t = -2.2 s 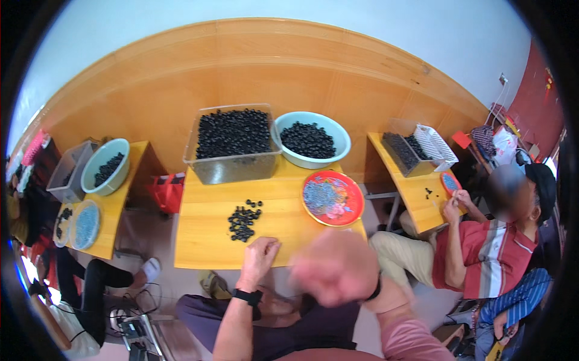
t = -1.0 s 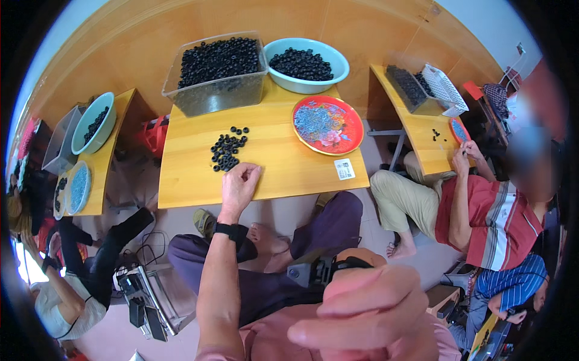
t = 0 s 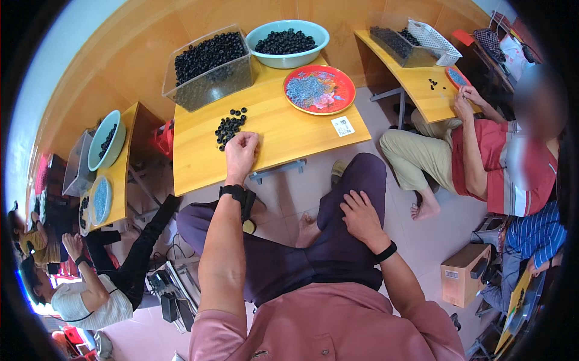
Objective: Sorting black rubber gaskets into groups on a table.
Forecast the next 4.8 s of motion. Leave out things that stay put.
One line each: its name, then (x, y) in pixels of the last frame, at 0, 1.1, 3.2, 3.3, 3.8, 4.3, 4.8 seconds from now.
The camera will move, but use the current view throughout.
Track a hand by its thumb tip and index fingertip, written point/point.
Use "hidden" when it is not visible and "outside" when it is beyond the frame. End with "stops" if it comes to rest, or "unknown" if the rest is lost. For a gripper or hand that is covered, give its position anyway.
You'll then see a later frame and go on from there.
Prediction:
right hand: (346, 217)/(343, 203) (347, 234)/(344, 222) (270, 120)/(266, 113) (274, 119)/(271, 111) (275, 135)/(277, 130) (272, 137)/(275, 132) (272, 137)/(272, 131)

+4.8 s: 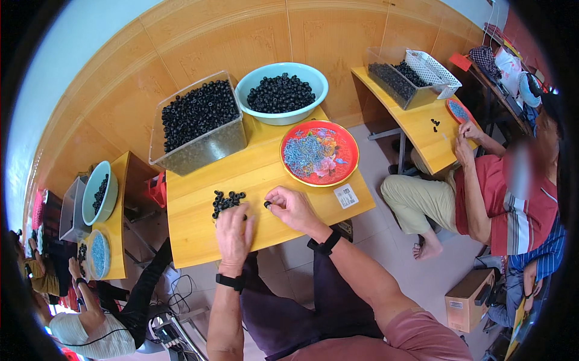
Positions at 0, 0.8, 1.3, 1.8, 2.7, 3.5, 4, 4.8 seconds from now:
left hand: (251, 218)/(245, 205) (274, 218)/(268, 210) (273, 216)/(267, 209) (270, 213)/(263, 206) stops
right hand: (271, 207)/(270, 201) (274, 212)/(273, 204) (346, 140)/(346, 140) (355, 134)/(351, 133) (335, 171)/(335, 169) (320, 176)/(318, 174) (272, 215)/(273, 210) (276, 206)/(280, 204)

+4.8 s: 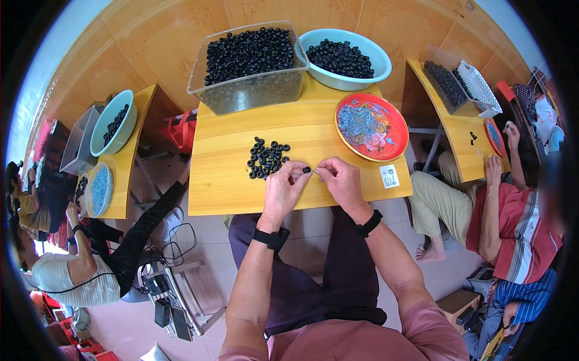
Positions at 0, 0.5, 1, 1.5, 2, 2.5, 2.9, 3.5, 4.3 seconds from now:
small black rubber ring: (307, 170) (309, 170) (309, 169) (320, 174) (325, 179) (325, 180) (314, 170) stops
small black rubber ring: hidden hidden hidden hidden hidden hidden (324, 157) (318, 168) (318, 171)
left hand: (308, 174)/(303, 168) (310, 174)/(305, 167) (310, 172)/(306, 167) (320, 177)/(317, 170) (323, 184)/(322, 175) (323, 185)/(321, 175) (316, 175)/(312, 167) stops
right hand: (318, 168)/(321, 168) (318, 169)/(320, 166) (313, 168)/(316, 164) (319, 156)/(320, 153) (291, 154)/(286, 155) (286, 157)/(284, 153) (327, 158)/(326, 153) (321, 173)/(316, 167) (325, 172)/(322, 166)

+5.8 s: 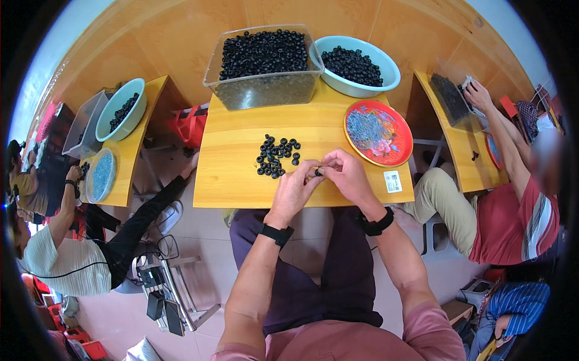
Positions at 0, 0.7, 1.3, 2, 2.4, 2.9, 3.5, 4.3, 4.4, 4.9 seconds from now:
small black rubber ring: hidden hidden hidden hidden hidden (297, 160) (302, 165) (316, 172) stops
left hand: (323, 177)/(315, 165) (321, 183)/(314, 175) (322, 183)/(314, 175) (327, 184)/(315, 182) (329, 188)/(318, 175) (328, 185)/(316, 189) (318, 183)/(312, 187) (317, 177)/(313, 170) stops
right hand: (323, 168)/(324, 162) (320, 180)/(321, 178) (320, 178)/(322, 175) (322, 182)/(324, 181) (327, 177)/(326, 173) (355, 86)/(351, 79) (310, 165)/(305, 159) (318, 174)/(317, 173) (322, 175)/(321, 174) (380, 149)/(374, 141)

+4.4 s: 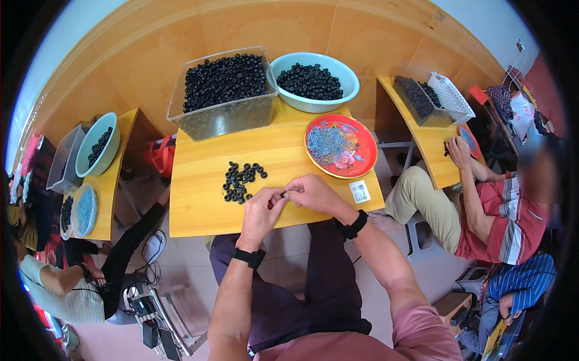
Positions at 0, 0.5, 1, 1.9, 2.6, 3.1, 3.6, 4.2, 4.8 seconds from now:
small black rubber ring: (283, 194) (283, 192) (281, 192) (282, 191) (280, 192) (275, 185) (278, 188) stops
right hand: (289, 194)/(288, 193) (347, 161)/(340, 154) (351, 159)/(349, 158) (344, 165)/(346, 162) (338, 166)/(338, 160) (286, 194)/(285, 186) (286, 195)/(287, 189) (290, 187)/(289, 182) (292, 186)/(292, 181)

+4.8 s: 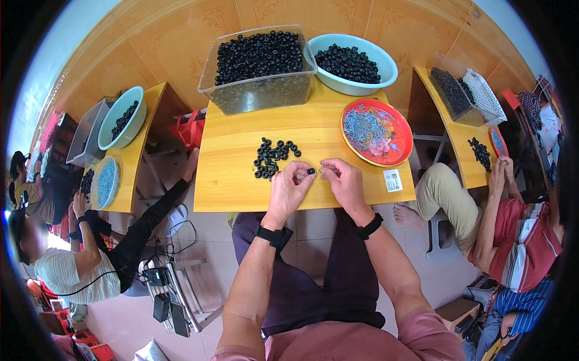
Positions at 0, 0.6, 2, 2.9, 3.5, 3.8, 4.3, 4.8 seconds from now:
small black rubber ring: (310, 171) (313, 175) (313, 169) (327, 183) (318, 173) stops
left hand: (313, 175)/(307, 170) (314, 179)/(310, 172) (315, 173)/(309, 167) (325, 185)/(321, 179) (319, 178)/(314, 171) stops
right hand: (323, 169)/(323, 163) (324, 170)/(324, 169) (319, 169)/(318, 165) (285, 158)/(284, 155) (327, 167)/(327, 163) (324, 172)/(322, 166) (328, 171)/(328, 164) (326, 172)/(324, 168)

